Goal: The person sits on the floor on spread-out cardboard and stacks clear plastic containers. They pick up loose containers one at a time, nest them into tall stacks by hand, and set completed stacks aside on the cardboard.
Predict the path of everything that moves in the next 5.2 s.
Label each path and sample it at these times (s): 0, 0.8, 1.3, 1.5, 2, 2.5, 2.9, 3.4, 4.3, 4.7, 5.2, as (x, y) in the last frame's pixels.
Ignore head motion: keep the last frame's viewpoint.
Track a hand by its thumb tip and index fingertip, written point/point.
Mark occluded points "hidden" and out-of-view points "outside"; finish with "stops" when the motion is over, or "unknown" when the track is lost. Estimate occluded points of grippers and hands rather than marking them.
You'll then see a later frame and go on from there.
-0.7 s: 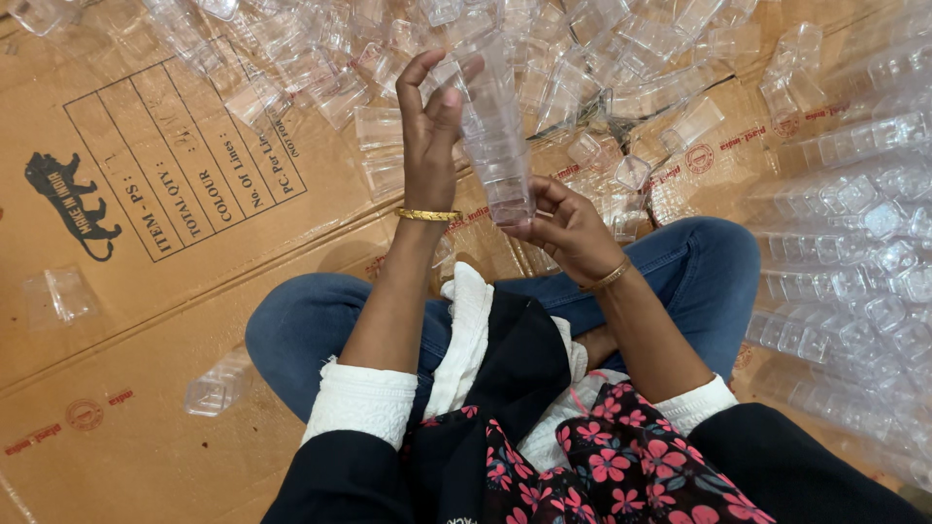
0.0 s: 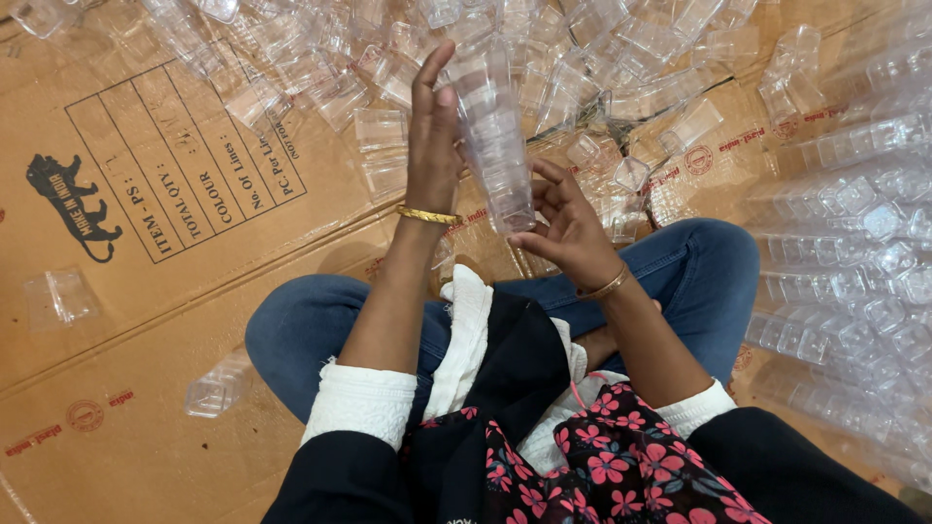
stack of clear plastic containers: (492, 134) (599, 171) (563, 149) (589, 139) (642, 140) (663, 145) (663, 151) (535, 163) (531, 152) (516, 124) (515, 105)
single clear plastic container: hidden hidden hidden (519, 219) (487, 201) (439, 236) (414, 253) hidden hidden hidden hidden
left hand: (449, 93)/(450, 48) (511, 139)/(501, 74) (540, 166)/(539, 110) (537, 167)/(538, 119) (497, 184)/(510, 155) (429, 262)/(426, 242) (445, 249)/(434, 237) (536, 142)/(526, 85) (505, 116)/(528, 77) (494, 100)/(487, 53) (486, 85)/(464, 47)
right hand: (513, 245)/(529, 159) (591, 175)/(641, 116) (566, 155)/(619, 113) (597, 135)/(664, 104) (655, 135)/(720, 116) (676, 148)/(733, 130) (671, 156)/(723, 138) (578, 166)/(585, 124) (610, 91)/(601, 71) (537, 205)/(528, 148) (535, 200)/(535, 161)

